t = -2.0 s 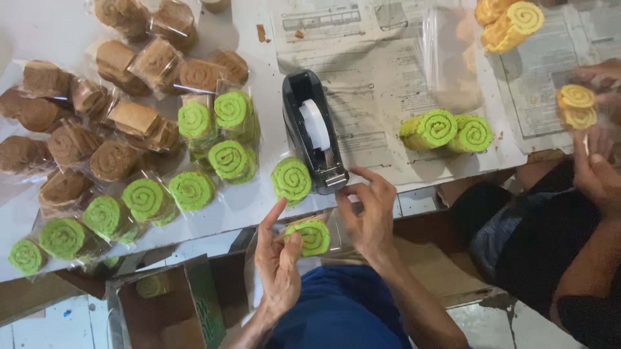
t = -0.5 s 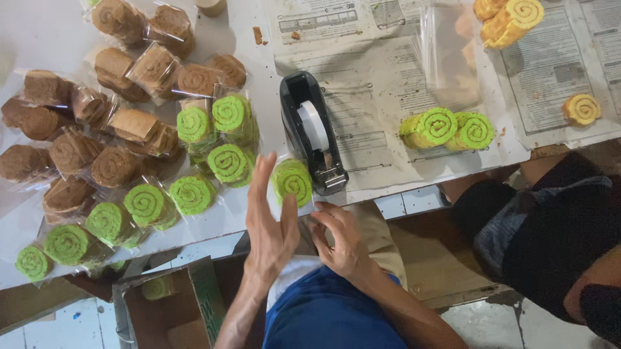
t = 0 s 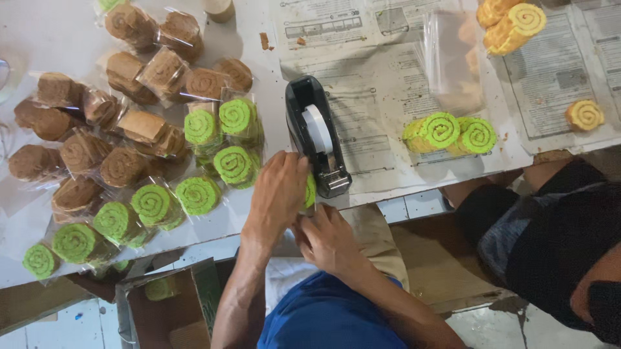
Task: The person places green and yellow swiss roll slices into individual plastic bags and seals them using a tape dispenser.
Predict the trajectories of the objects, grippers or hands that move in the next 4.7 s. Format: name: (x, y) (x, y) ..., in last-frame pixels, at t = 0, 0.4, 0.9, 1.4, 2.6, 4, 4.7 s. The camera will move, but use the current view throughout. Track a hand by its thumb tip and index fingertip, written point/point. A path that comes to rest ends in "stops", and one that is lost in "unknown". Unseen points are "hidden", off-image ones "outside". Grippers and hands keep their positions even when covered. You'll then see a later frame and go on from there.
green swiss roll slice in clear bag: (307, 191) (293, 185) (293, 180) (283, 183) stops
green swiss roll slice: (477, 136) (477, 136) (477, 136) (477, 136) (477, 136) (472, 133) (336, 219)
clear plastic bag: hidden hidden hidden (478, 79) (331, 191) (341, 241) (336, 223)
left hand: (312, 164)/(304, 165) (280, 161)/(286, 159) (285, 168)/(285, 139) (280, 174)/(273, 147) (334, 216)/(328, 178) (321, 219)/(311, 191) (330, 227)/(324, 188)
right hand: (300, 234)/(302, 226) (295, 236)/(292, 217) (290, 224)/(293, 217) (470, 76)/(472, 59) (350, 235)/(340, 220) (450, 144)/(459, 113) (380, 219)/(383, 214)

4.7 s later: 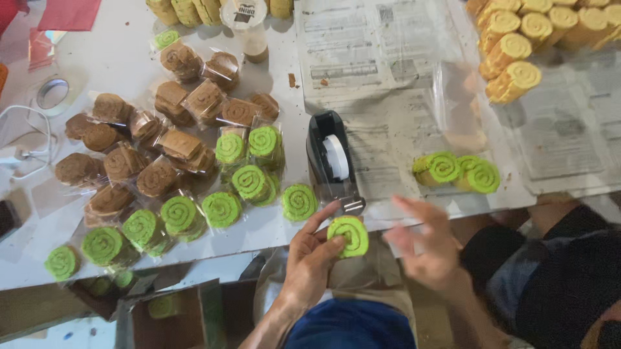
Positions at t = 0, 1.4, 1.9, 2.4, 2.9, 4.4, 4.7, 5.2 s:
green swiss roll slice: (347, 236) (350, 240) (349, 243) (346, 250) (325, 243) (270, 226) stops
clear plastic bag: (347, 238) (350, 240) (349, 243) (346, 248) (325, 242) (270, 226) stops
clear plastic bag: hidden hidden hidden hidden hidden (454, 103) (446, 185) (323, 269)
left hand: (342, 240)/(338, 205) (352, 256)/(348, 211) (354, 258)/(348, 215) (334, 246)/(329, 211) (312, 244)/(301, 212) (272, 266)/(277, 227) (296, 282)/(277, 247) (312, 257)/(321, 251)
right hand: (390, 237)/(392, 231) (377, 294)/(362, 268) (381, 296)/(360, 269) (350, 201)/(349, 189) (364, 222)/(365, 218) (468, 110)/(456, 110) (472, 195)/(457, 191) (434, 182)/(428, 151)

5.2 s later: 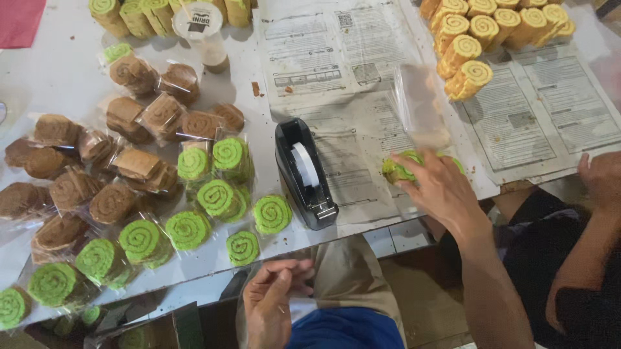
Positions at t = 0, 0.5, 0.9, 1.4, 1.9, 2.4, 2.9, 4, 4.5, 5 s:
green swiss roll slice: (408, 164) (328, 266) (305, 256) (304, 254) (311, 257) (303, 238) (278, 183) (269, 183) (286, 189) (260, 195)
clear plastic bag: (299, 283) (299, 273) (305, 260) (303, 257) (310, 257) (303, 238) (278, 184) (271, 181) (286, 187) (261, 193)
left hand: (286, 273)/(295, 265) (281, 274)/(307, 247) (299, 261)/(295, 240) (288, 275)/(300, 242) (309, 272)/(295, 216) (305, 251)/(291, 206) (277, 203)/(260, 159) (258, 188)/(243, 156) (275, 197)/(261, 162) (251, 210)/(226, 172)
right hand: (402, 184)/(393, 155) (337, 283)/(315, 281) (340, 251)/(329, 235) (316, 263)/(324, 240) (328, 299)/(348, 288) (319, 281)/(318, 268) (298, 222)/(278, 198) (336, 215)/(333, 216) (326, 220)/(322, 225) (343, 218)/(328, 237)

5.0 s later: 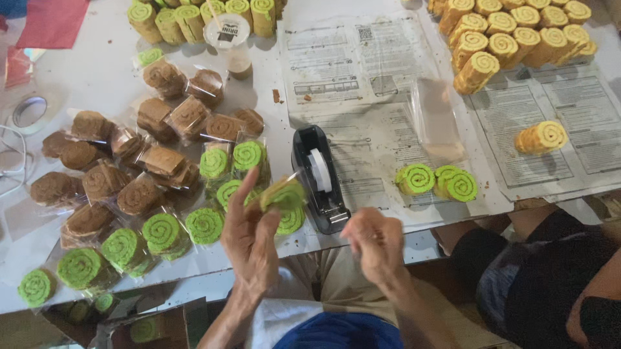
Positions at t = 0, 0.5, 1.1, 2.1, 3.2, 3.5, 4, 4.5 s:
green swiss roll slice: (283, 196) (281, 201) (260, 246) (249, 245) stops
green swiss roll slice: (417, 178) (417, 178) (417, 178) (417, 178) (410, 181) (351, 249) (307, 244) (316, 252)
clear plastic bag: (285, 194) (281, 199) (260, 246) (249, 245) stops
clear plastic bag: hidden hidden hidden (437, 124) (302, 231) (311, 242) (311, 241) (315, 254)
left hand: (273, 210)/(252, 173) (265, 221)/(270, 189) (250, 275)/(263, 234) (287, 227)/(295, 206) (283, 242)/(299, 227) (284, 241)/(303, 207) (303, 249)/(301, 207) (318, 262)/(311, 211)
right hand: (359, 224)/(343, 241) (384, 210)/(371, 221) (385, 221)/(375, 227) (438, 128)/(444, 110) (401, 190)/(401, 172) (353, 272)/(345, 254) (313, 297)/(308, 284) (334, 248)/(345, 200)

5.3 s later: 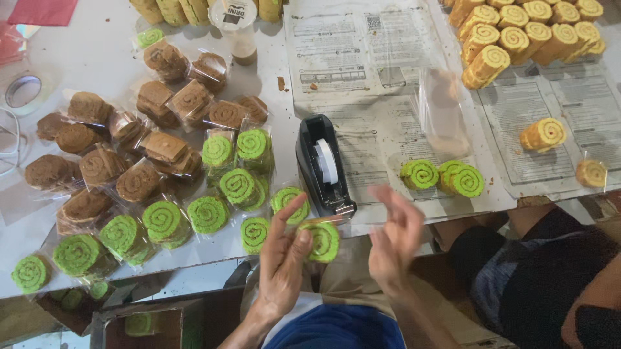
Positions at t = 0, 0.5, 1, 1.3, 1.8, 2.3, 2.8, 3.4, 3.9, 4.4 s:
green swiss roll slice: (318, 240) (300, 230) (314, 234) (302, 234) (284, 231) (263, 229) stops
green swiss roll slice: (421, 174) (421, 174) (421, 174) (421, 174) (421, 174) (421, 174) (421, 174) (411, 174) (357, 210) (342, 215)
clear plastic bag: (318, 238) (301, 228) (315, 231) (302, 233) (284, 231) (263, 229) stops
clear plastic bag: hidden hidden hidden hidden hidden (444, 122) (340, 195) (325, 194) (347, 191) (340, 218)
left hand: (307, 233)/(305, 196) (282, 222)/(273, 192) (309, 247)/(293, 221) (298, 243)/(280, 216) (284, 260)/(276, 214) (277, 245)/(262, 207) (324, 186)/(326, 158) (310, 190)/(315, 168) (322, 202)/(343, 185) (340, 220)/(341, 193)
right hand: (372, 228)/(394, 197) (351, 213)/(350, 215) (327, 253)/(325, 254) (313, 238)/(340, 258) (414, 197)/(411, 188) (463, 135)/(458, 130) (364, 207)/(355, 204) (413, 188)/(405, 168) (357, 237)/(349, 218) (345, 257)/(347, 239)

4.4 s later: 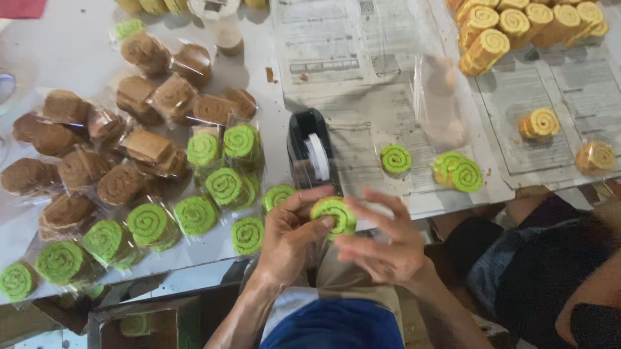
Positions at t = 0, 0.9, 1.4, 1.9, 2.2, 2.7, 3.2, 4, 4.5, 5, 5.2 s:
green swiss roll slice: (333, 216) (315, 195) (301, 195) (294, 198) (314, 201) (275, 211) (256, 233) (247, 230) stops
clear plastic bag: (331, 219) (318, 196) (301, 193) (294, 196) (313, 199) (275, 211) (256, 233) (247, 230) stops
clear plastic bag: hidden hidden hidden hidden hidden hidden hidden (407, 163) (340, 229) (309, 241) (302, 236)
left hand: (331, 220)/(332, 192) (319, 212)/(296, 161) (283, 201)/(271, 169) (281, 199)/(270, 164) (301, 214)/(287, 181) (268, 230)/(243, 188) (244, 265)/(253, 215) (324, 253)/(310, 185) (320, 225)/(315, 199) (282, 221)/(291, 213) (281, 220)/(284, 205)
right hand: (337, 259)/(339, 242) (337, 232)/(324, 206) (333, 200)/(335, 192) (340, 221)/(344, 223) (352, 233)/(349, 242) (355, 237)/(345, 252) (419, 175)/(409, 170) (441, 163)/(414, 152) (347, 218)/(371, 189) (392, 118)/(418, 78) (382, 159)/(395, 125)

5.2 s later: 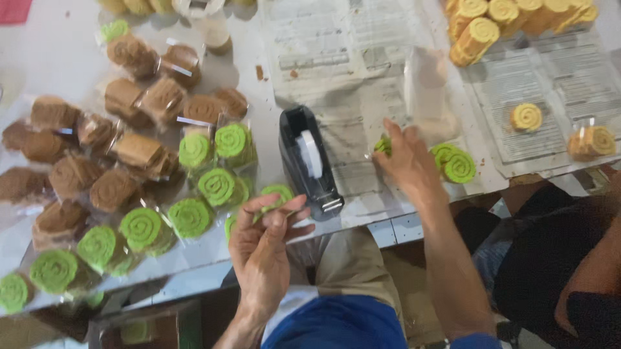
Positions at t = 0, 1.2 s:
green swiss roll slice: (384, 146) (323, 222)
clear plastic bag: (296, 231) (323, 227)
left hand: (275, 216)/(277, 200) (310, 233)/(316, 200)
right hand: (376, 151)/(388, 117) (332, 226)/(342, 198)

